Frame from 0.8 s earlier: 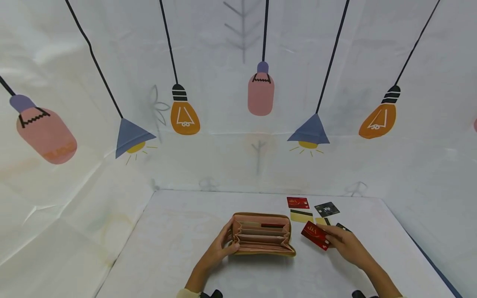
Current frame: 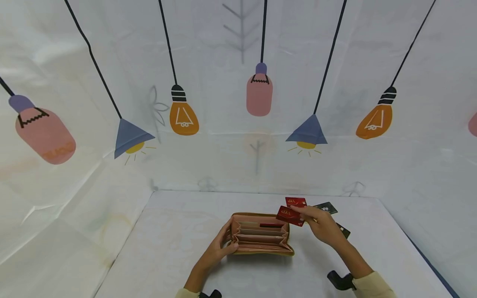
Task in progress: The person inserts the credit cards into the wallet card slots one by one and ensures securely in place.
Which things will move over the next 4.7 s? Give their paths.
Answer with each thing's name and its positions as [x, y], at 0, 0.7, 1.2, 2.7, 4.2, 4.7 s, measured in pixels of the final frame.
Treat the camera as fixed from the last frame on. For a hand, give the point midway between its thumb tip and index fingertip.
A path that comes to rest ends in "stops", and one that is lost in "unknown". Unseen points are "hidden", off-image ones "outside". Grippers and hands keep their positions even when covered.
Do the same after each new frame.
red VIP card: [291, 216] [272, 213] [265, 216] [270, 220] stops
right hand: [299, 215] [280, 213] [274, 215] [278, 219] [278, 225] [273, 228]

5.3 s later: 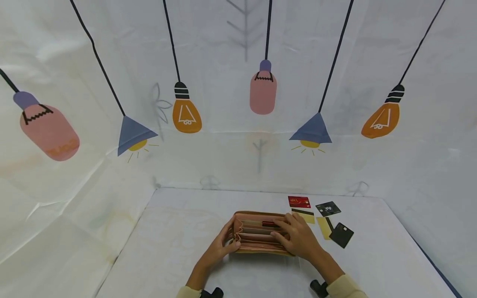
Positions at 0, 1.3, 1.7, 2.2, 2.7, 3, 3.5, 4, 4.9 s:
plain black card: [341, 235] [341, 235] [341, 235] [341, 238] [340, 236] [341, 237] [340, 238] [342, 241] [323, 237]
right hand: [273, 230] [284, 229] [321, 224] [345, 228] [339, 235] [338, 235] [339, 236] [347, 239] [328, 236]

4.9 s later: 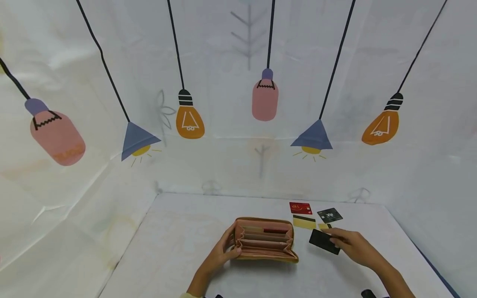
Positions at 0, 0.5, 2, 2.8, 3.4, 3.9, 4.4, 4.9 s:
plain black card: [325, 242] [310, 233] [266, 220] [254, 218] stops
right hand: [329, 241] [315, 231] [269, 217] [257, 216] stops

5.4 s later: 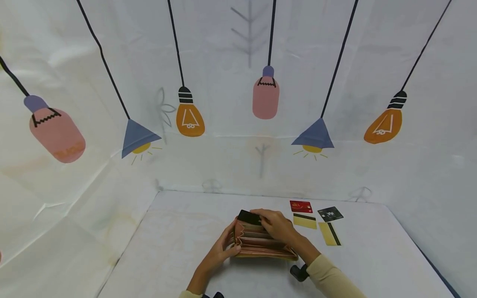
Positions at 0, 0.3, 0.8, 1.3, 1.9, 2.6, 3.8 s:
right hand: [256, 218] [256, 219] [256, 220] [255, 219] [254, 219] [254, 221] [250, 226]

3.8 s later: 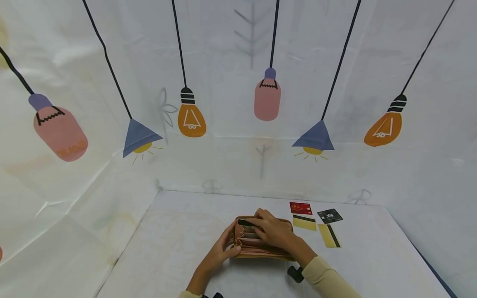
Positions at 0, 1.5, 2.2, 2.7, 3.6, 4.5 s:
right hand: [250, 227] [241, 237] [240, 238] [242, 235] [271, 223] [316, 226]

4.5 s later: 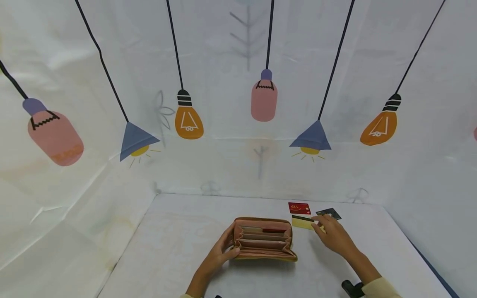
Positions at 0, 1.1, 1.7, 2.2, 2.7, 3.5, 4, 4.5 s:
right hand: [315, 226] [332, 241] [335, 243] [336, 245] [340, 243] [345, 236] [339, 234] [332, 227]

